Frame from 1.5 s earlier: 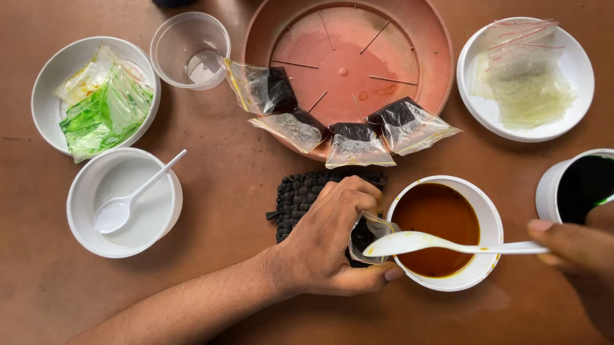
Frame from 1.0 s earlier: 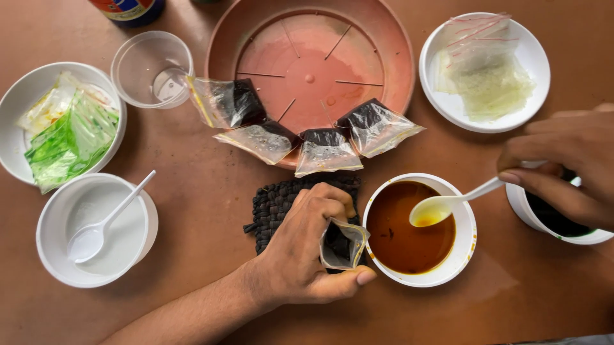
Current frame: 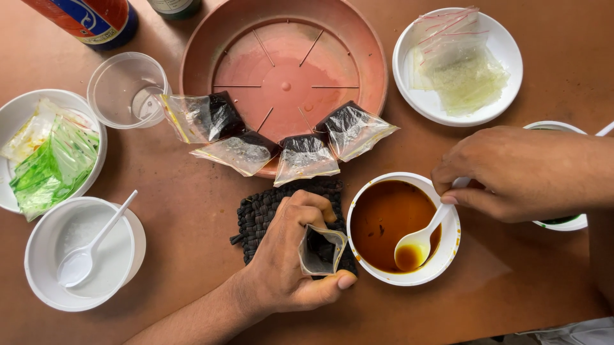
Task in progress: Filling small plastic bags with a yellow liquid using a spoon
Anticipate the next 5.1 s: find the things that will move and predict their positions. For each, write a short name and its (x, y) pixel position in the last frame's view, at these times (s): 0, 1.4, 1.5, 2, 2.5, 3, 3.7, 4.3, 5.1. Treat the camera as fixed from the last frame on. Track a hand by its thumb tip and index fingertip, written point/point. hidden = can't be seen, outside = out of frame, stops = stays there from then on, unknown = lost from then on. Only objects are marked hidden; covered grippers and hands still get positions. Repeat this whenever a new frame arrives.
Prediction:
yellow-stained white plastic spoon: (436, 218) (448, 210) (445, 208) (402, 216) (385, 220) (382, 228) (421, 220) (431, 180) (447, 212)
right hand: (445, 201)/(463, 206) (471, 172)/(479, 187) (474, 171)/(480, 187) (450, 191)/(430, 192) (433, 203)/(426, 197) (442, 211)/(432, 202) (483, 199)/(471, 195) (461, 160)/(470, 163) (455, 192)/(475, 195)

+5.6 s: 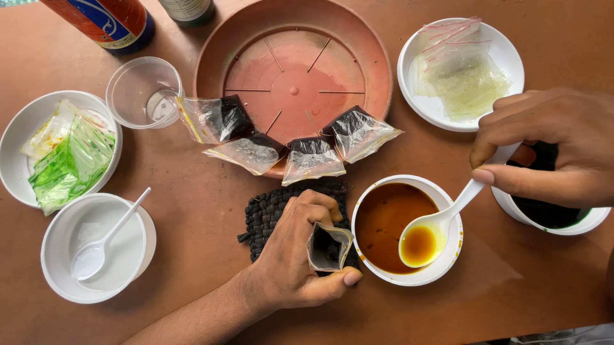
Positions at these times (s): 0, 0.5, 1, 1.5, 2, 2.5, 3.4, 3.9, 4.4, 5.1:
yellow-stained white plastic spoon: (454, 209) (408, 210) (390, 212) (388, 229) (391, 234) (452, 201) (442, 215) (438, 217) (447, 209) (415, 207)
right hand: (476, 173)/(492, 181) (438, 181)/(441, 192) (421, 191)/(425, 192) (441, 214)/(440, 200) (438, 221)/(442, 206) (482, 178)/(493, 187) (458, 193)/(472, 199) (446, 197)/(465, 204) (475, 173)/(482, 186) (460, 180)/(448, 187)

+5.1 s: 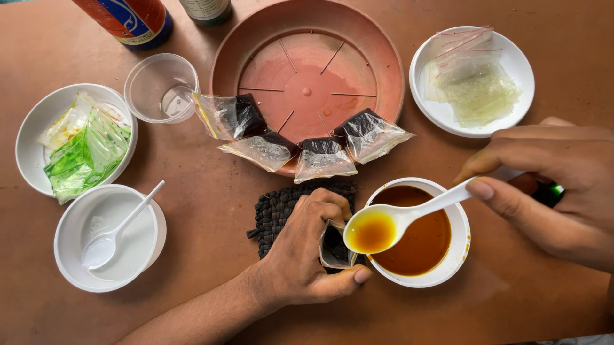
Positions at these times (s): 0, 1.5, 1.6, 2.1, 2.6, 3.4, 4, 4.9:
yellow-stained white plastic spoon: (425, 208) (414, 227) (432, 219) (451, 191) (440, 202) (441, 224) (456, 212) (397, 226)
right hand: (471, 183)/(459, 190) (473, 217)/(462, 201) (498, 203)/(483, 197) (487, 167)/(500, 177) (468, 178)/(486, 188) (464, 196)/(475, 211) (499, 176)/(491, 194) (461, 213)/(445, 200)

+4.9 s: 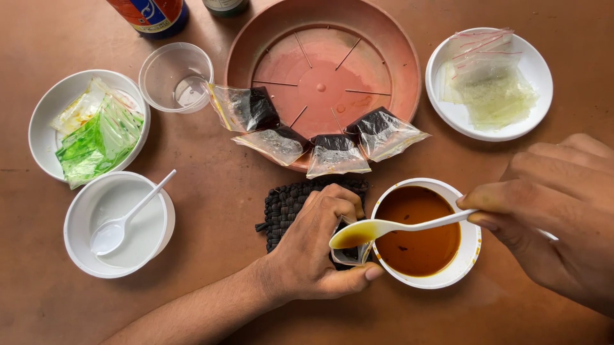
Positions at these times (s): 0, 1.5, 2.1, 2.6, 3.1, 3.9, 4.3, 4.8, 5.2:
yellow-stained white plastic spoon: (411, 227) (456, 220) (460, 226) (465, 214) (428, 199) (506, 189) (447, 213) (450, 207) (448, 212)
small clear zip bag with dark liquid: (351, 244) (352, 242) (352, 243) (352, 241) (350, 246) (335, 273) hidden hidden hidden
left hand: (378, 270)/(353, 224) (381, 271)/(356, 218) (380, 273)/(354, 222) (379, 270)/(355, 222) (380, 270)/(358, 225) (368, 313)/(345, 241) unknown
right hand: (478, 216)/(461, 203) (480, 198)/(492, 206) (479, 199)/(495, 208) (508, 178)/(516, 195) (476, 187)/(478, 186) (577, 199)/(563, 188) (488, 209)/(480, 202) (489, 199)/(478, 198) (491, 208)/(481, 199)

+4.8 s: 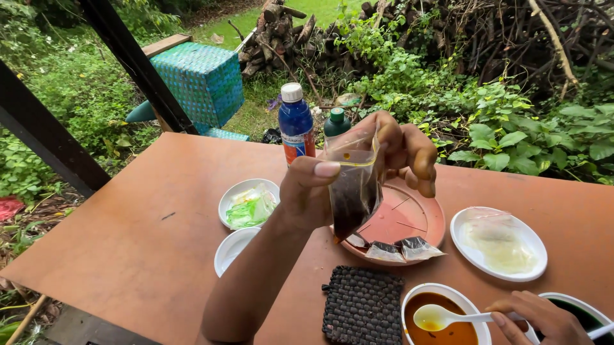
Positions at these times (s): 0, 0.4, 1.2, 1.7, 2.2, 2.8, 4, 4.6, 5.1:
yellow-stained white plastic spoon: (465, 317) (462, 317) (495, 339) (495, 344) outside (480, 336) (454, 306) (453, 323) (455, 318)
small clear zip bag with dark liquid: (353, 190) (372, 197) (462, 296) (461, 304) (452, 287) (384, 266) (379, 290) hidden hidden
left hand: (336, 172)/(377, 154) (365, 178)/(395, 162) (475, 310)/(464, 284) (477, 321)/(465, 287) (468, 323)/(454, 267) (402, 284)/(387, 258) (394, 303)/(379, 282) unknown
right hand: (494, 314)/(488, 315) (493, 318)/(488, 312) (528, 334)/(527, 340) (524, 337)/(521, 342) (520, 337)/outside (509, 334)/(506, 330) (493, 307)/(478, 303) (490, 326)/(488, 319) (494, 323)/(491, 316)

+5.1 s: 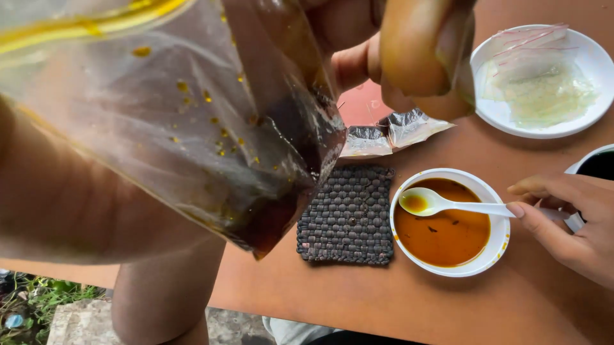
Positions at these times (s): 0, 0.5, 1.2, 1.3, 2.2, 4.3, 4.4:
yellow-stained white plastic spoon: (462, 205) (461, 207) (467, 204) (468, 202) (488, 202) (507, 208) (494, 215)
small clear zip bag with dark liquid: hidden hidden (353, 217) (357, 218) (361, 221) (345, 207) (344, 204)
right hand: (515, 206)/(511, 195) (509, 207)/(504, 205) (500, 211)/(498, 196) (497, 211)/(497, 194) (533, 197)/(529, 188) (554, 216)/(551, 209) (535, 221)/(531, 217)

